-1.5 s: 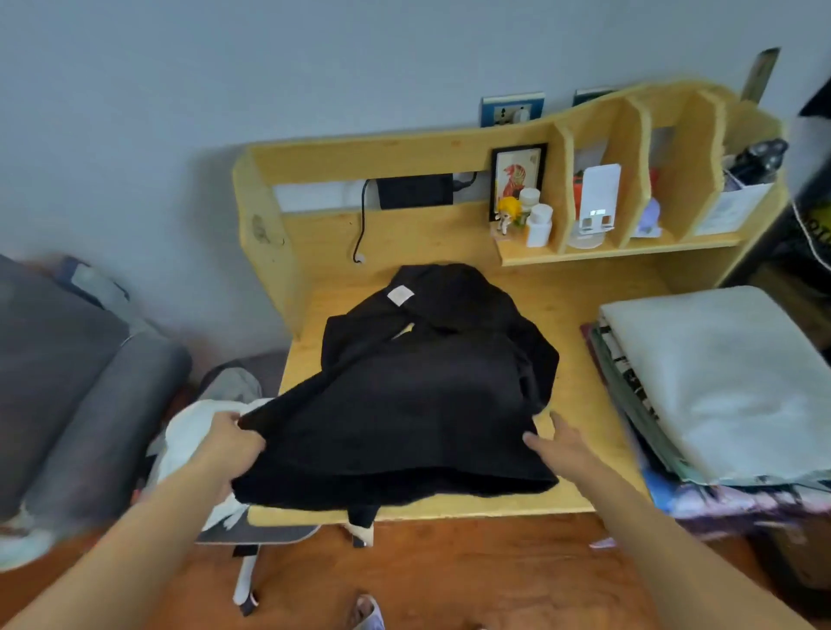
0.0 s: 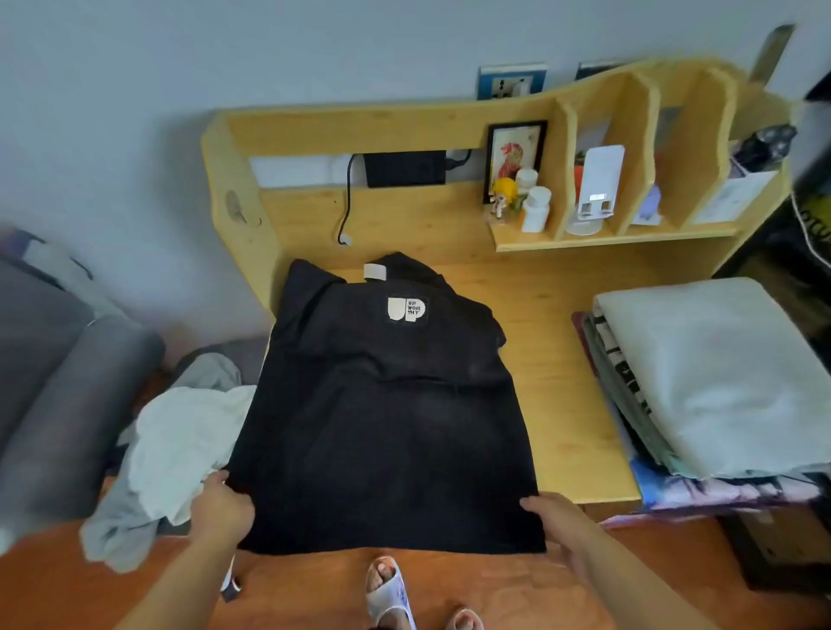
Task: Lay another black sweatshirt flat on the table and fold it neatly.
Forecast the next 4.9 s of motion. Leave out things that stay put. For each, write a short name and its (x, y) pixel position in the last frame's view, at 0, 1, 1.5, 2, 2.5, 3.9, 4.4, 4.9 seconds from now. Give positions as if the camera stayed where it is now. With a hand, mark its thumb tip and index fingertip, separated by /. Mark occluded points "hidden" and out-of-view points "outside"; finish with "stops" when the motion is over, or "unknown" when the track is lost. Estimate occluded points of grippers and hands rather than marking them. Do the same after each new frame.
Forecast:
black hooded sweatshirt: (387, 409) (351, 361) (390, 358) (456, 396) (447, 405) (439, 357) (465, 396) (442, 392)
left hand: (234, 512)/(222, 492) (226, 361)/(255, 363) (516, 410)/(510, 389) (635, 504)/(612, 489) (485, 507)/(474, 461) (260, 254)/(255, 256) (316, 408)/(322, 410) (304, 365)/(301, 352)
right hand: (525, 509)/(517, 510) (467, 400)/(459, 394) (790, 94)/(819, 31) (800, 331)/(791, 333) (717, 281)/(705, 287) (484, 367)/(508, 344) (458, 379)/(459, 340) (429, 409)/(432, 372)

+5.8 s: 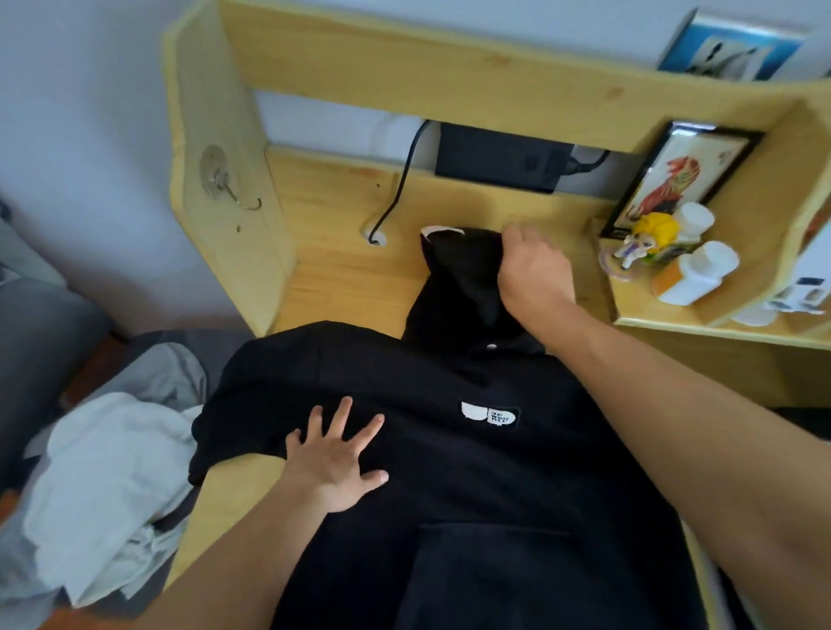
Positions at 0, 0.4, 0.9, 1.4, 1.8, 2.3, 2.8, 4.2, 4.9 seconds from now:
black hooded sweatshirt: (480, 494) (476, 509) (495, 509) (566, 534) (546, 520) (554, 549) (526, 533) (510, 525) (500, 528)
left hand: (385, 470)/(379, 411) (329, 428)/(341, 423) (474, 441)/(425, 400) (454, 257)/(485, 271) (455, 262)/(488, 256) (515, 280)/(476, 236) (409, 396)/(426, 329) (382, 403)/(392, 398) (390, 389)/(394, 387)
right hand: (520, 258)/(509, 245) (653, 543)/(607, 543) (556, 411)/(569, 393) (682, 262)/(665, 239) (574, 457)/(616, 321) (675, 230)/(678, 173) (685, 379)/(717, 289) (626, 419)/(601, 413) (627, 418)/(609, 399)

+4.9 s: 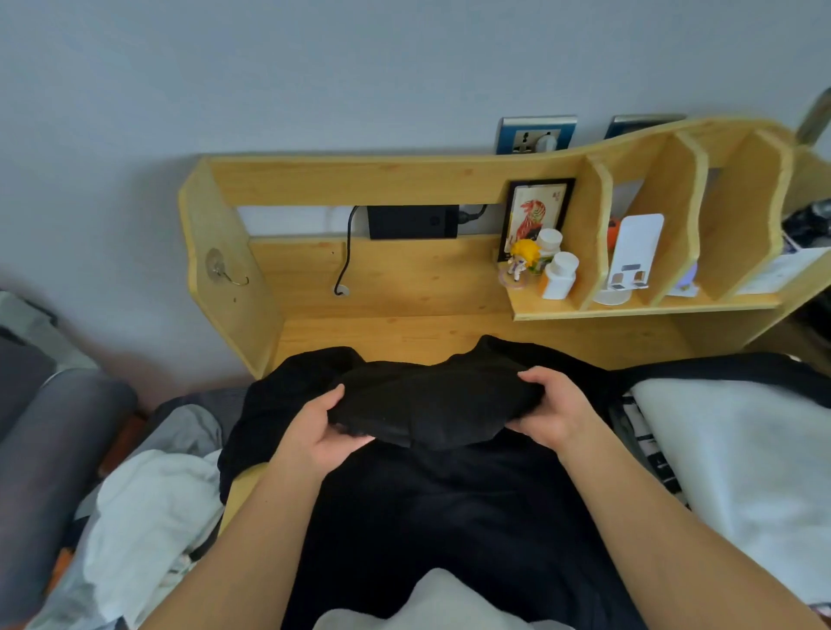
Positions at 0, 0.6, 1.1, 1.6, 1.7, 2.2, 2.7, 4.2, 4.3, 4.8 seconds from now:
left hand: (351, 389)/(357, 391) (343, 444)/(344, 453) (360, 449)/(367, 449) (338, 396)/(336, 413) (364, 409)/(350, 428) (373, 447)/(335, 416) (353, 439)/(343, 438) (421, 509)/(430, 460) (415, 505)/(422, 454) (405, 502)/(417, 456)
right hand: (513, 379)/(511, 373) (523, 437)/(516, 446) (491, 446)/(479, 433) (529, 381)/(528, 380) (504, 388)/(517, 399) (516, 440)/(521, 416) (487, 439)/(492, 420) (475, 425)/(510, 408) (478, 423)/(507, 412) (463, 440)/(475, 449)

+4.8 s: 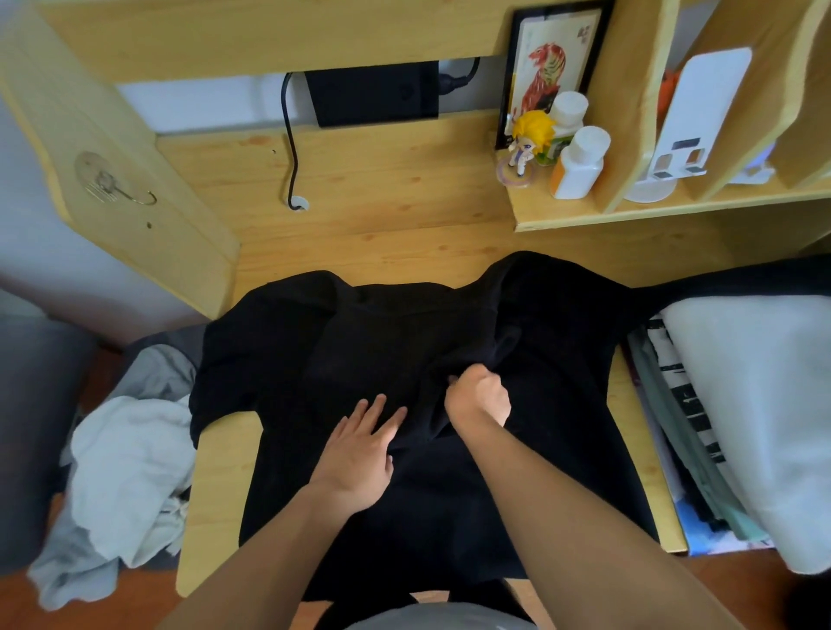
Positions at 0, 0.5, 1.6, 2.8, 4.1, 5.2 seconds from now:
black hooded sweatshirt: (428, 416) (440, 420) (425, 446) (444, 429) (423, 422) (435, 428)
left hand: (390, 448)/(401, 399) (421, 461)/(433, 417) (349, 357)/(347, 379) (366, 337)/(343, 306) (368, 344)/(349, 308) (194, 446)/(216, 450)
right hand: (454, 378)/(469, 385) (502, 372)/(512, 350) (492, 365)/(525, 358) (468, 299)/(488, 296) (439, 326)/(448, 293) (362, 438)/(372, 387)

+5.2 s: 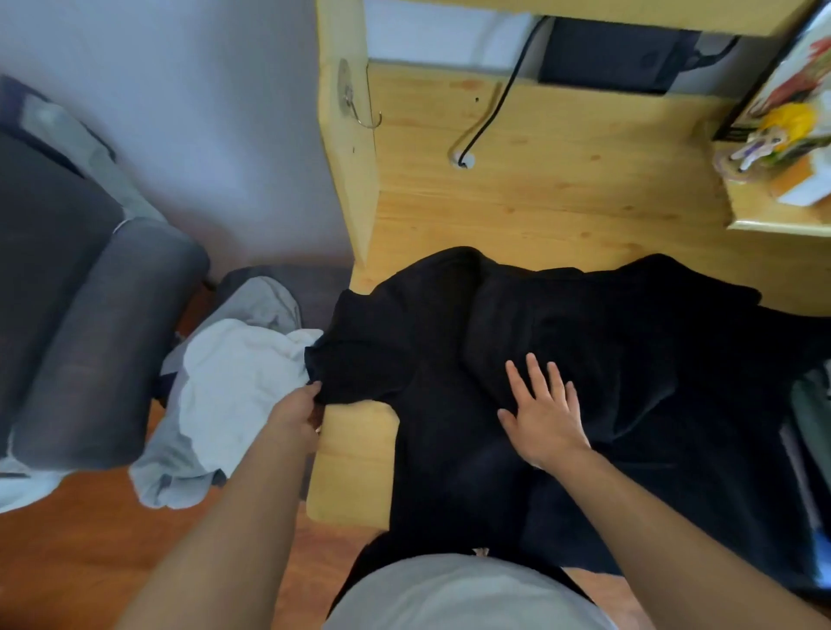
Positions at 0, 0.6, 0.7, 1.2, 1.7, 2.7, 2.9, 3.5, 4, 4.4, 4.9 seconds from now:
black hooded sweatshirt: (584, 409) (596, 420) (612, 443) (601, 434) (582, 427) (574, 425) (573, 429) (543, 410) (504, 377) (509, 387) (509, 387)
left hand: (325, 379)/(339, 388) (186, 327)/(211, 308) (252, 318)/(242, 288) (452, 459)/(437, 403) (390, 406)/(390, 398) (411, 441)/(422, 414) (404, 404)/(396, 389) (449, 353)/(456, 318) (452, 286)/(443, 255) (424, 398)/(410, 360) (511, 435)/(508, 383)
right hand: (502, 405)/(518, 357) (519, 416)/(535, 371) (541, 400)/(543, 369) (671, 456)/(666, 440) (688, 483)/(688, 469) (609, 448)/(605, 454) (666, 494)/(659, 517) (609, 411)/(615, 419) (530, 334)/(529, 341) (591, 408)/(595, 416) (790, 455)/(808, 513)

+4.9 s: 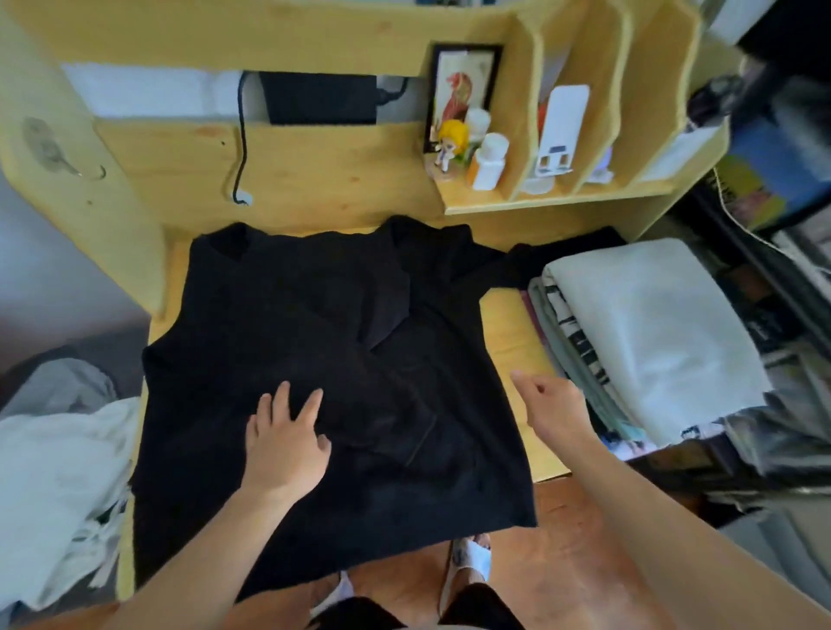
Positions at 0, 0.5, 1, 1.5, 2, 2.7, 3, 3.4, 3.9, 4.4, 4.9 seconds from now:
black hooded sweatshirt: (331, 396) (331, 396) (368, 349) (347, 384) (343, 379) (352, 396) (340, 400) (351, 386) (356, 386) stops
left hand: (323, 432)/(314, 386) (490, 368)/(476, 340) (503, 267)/(504, 258) (448, 382)/(447, 342) (448, 385)/(448, 344) (315, 361)/(290, 368) (288, 433)/(293, 437) (283, 405)/(274, 413) (370, 424)/(374, 426) (342, 396)/(347, 399) (253, 364)/(250, 366)
right hand: (518, 371)/(538, 410) (607, 289)/(597, 272) (600, 299)/(594, 273) (504, 304)/(520, 288) (511, 321)/(502, 305) (493, 349)/(471, 314) (458, 316)/(455, 327) (490, 288)/(477, 285) (495, 289)/(499, 278) (426, 320)/(421, 288) (392, 413)/(396, 378)

